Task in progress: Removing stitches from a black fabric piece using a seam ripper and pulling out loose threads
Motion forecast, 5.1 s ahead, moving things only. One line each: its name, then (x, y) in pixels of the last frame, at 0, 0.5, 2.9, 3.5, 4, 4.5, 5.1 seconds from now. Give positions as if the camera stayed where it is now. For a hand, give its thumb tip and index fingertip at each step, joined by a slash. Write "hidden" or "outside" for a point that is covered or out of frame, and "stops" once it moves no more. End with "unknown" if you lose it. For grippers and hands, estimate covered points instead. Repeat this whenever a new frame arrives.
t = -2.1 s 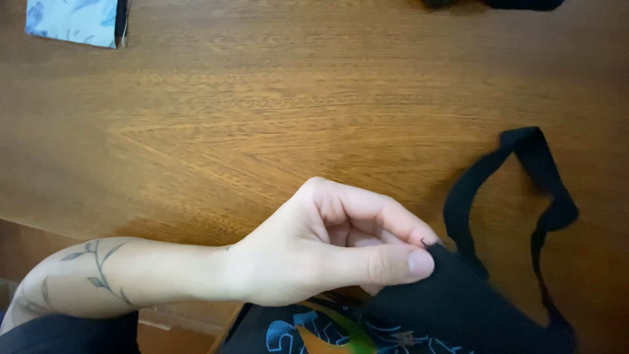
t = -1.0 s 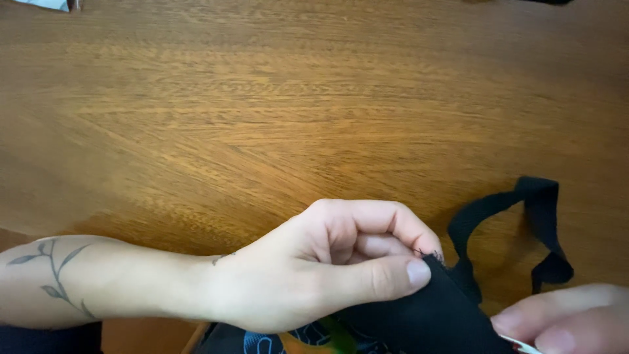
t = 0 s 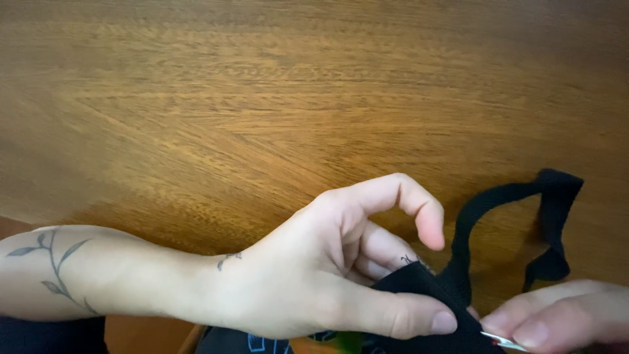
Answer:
black fabric piece with loop strap: (442, 336) (442, 342) (427, 299) (436, 300) (434, 296) (440, 304) (450, 308)
green-handled seam ripper: (513, 345) (575, 336) hidden hidden (578, 336) (565, 310) (589, 306)
left hand: (437, 320)/(433, 248) (438, 323)/(407, 249) (445, 331)/(465, 287) (453, 329)/(469, 287) (448, 327)/(465, 283) (453, 335)/(469, 291) (454, 336)/(466, 291)
right hand: outside/(524, 339) (609, 306)/(510, 325) unknown

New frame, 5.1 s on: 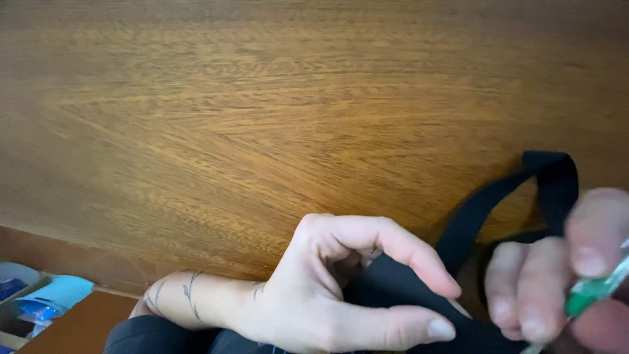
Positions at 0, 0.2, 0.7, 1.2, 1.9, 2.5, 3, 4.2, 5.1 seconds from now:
black fabric piece with loop strap: (432, 303) (456, 325) (459, 330) (458, 335) (460, 336) (456, 339) (455, 337) (459, 336) (457, 331)
green-handled seam ripper: (582, 298) (583, 316) (578, 331) (564, 312) (558, 300) (546, 280) (558, 300) (593, 320) (585, 339)
left hand: (435, 333)/(450, 285) (433, 324)/(435, 274) (436, 327)/(446, 278) (435, 333)/(452, 287) (434, 331)/(450, 286) (436, 330)/(454, 289) (434, 332)/(449, 286) (433, 326)/(441, 280) (433, 326)/(449, 281)
right hand: (594, 313)/(591, 274) (603, 328)/(613, 291) outside/(588, 325) (563, 327)/(588, 293) (564, 309)/(584, 282) (559, 292)/(559, 259) (579, 308)/(587, 283) (597, 346)/(552, 338) (576, 324)/(514, 330)

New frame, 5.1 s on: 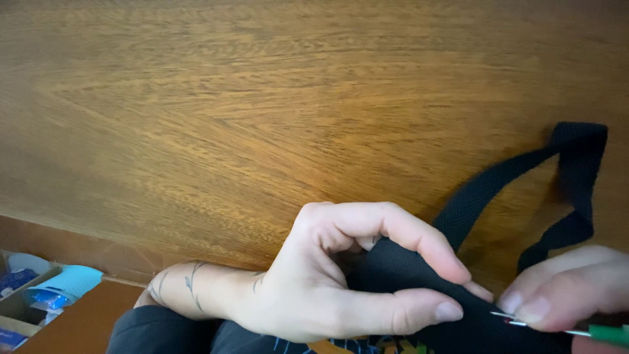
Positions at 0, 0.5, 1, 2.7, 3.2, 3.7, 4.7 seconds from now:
black fabric piece with loop strap: (467, 325) (461, 321) (460, 295) (543, 315) (534, 283) (517, 265) (461, 192)
left hand: (440, 319)/(458, 272) (441, 312)/(458, 267) (430, 269)/(459, 201) (546, 313)/(549, 153) (524, 281)/(519, 168) (459, 252)/(483, 130) (388, 187)/(394, 75)
right hand: (592, 317)/(524, 323) (610, 318)/(595, 342) unknown

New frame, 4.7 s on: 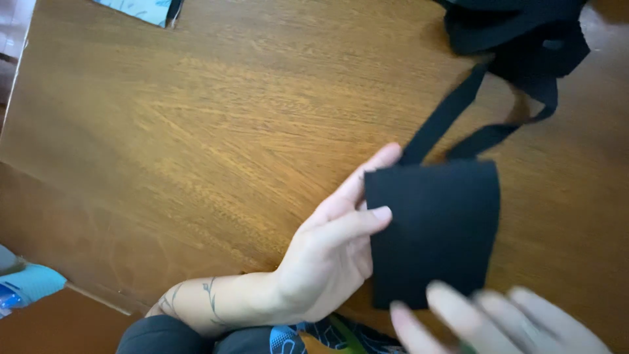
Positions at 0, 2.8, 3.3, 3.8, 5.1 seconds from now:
black fabric piece with loop strap: (432, 231) (572, 305) (545, 298) (463, 328) (422, 321)
left hand: (386, 217)/(398, 150) (484, 352)/outside (477, 337)/(451, 343) (435, 299)/(495, 272) (436, 299)/(424, 308)

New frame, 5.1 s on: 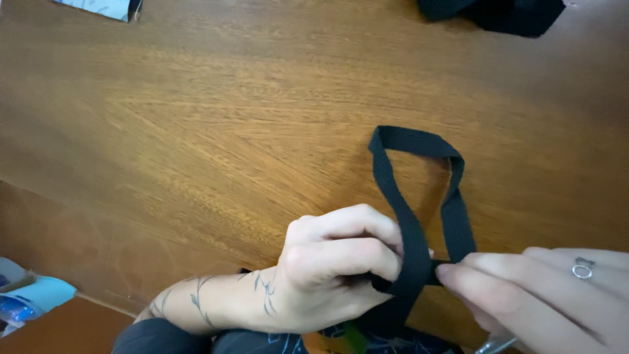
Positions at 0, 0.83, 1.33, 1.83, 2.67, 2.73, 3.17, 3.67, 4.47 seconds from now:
black fabric piece with loop strap: (398, 295) (398, 294) (464, 298) (446, 268) (445, 253) (435, 250) (418, 252) (420, 269) (422, 267)
green-handled seam ripper: (496, 342) hidden hidden hidden (542, 258) (597, 244) hidden hidden (534, 205)
left hand: (409, 271)/(396, 280) (405, 271)/(377, 286) (440, 267)/(489, 274) (469, 194)/(493, 209) (436, 245)/(454, 196) (428, 235)/(441, 209) (405, 254)/(441, 229) (404, 284)/(445, 251) (407, 280)/(418, 271)

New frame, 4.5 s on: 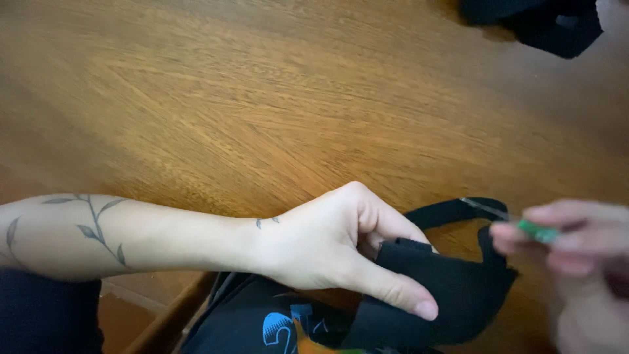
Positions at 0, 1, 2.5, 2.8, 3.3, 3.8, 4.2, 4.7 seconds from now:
black fabric piece with loop strap: (437, 295) (435, 297) (446, 298) (437, 297) (434, 298) (453, 292) (437, 297) (428, 303)
green-handled seam ripper: (533, 229) (544, 285) outside (516, 345) (516, 309) (519, 326) (521, 342) (485, 323)
left hand: (423, 309)/(430, 297) (422, 314)/(433, 300) (450, 307)/(487, 270) (446, 309)/(485, 267) (447, 306)/(481, 264) (448, 300)/(483, 259) (453, 307)/(488, 266) (453, 310)/(484, 269)
right hand: (571, 271)/(558, 251) (620, 340)/(588, 310) (504, 286)/(501, 264) (490, 268)/(481, 249) (494, 266)/(503, 237) (574, 263)/(566, 254) (487, 274)/(482, 251) (469, 276)/(479, 253)

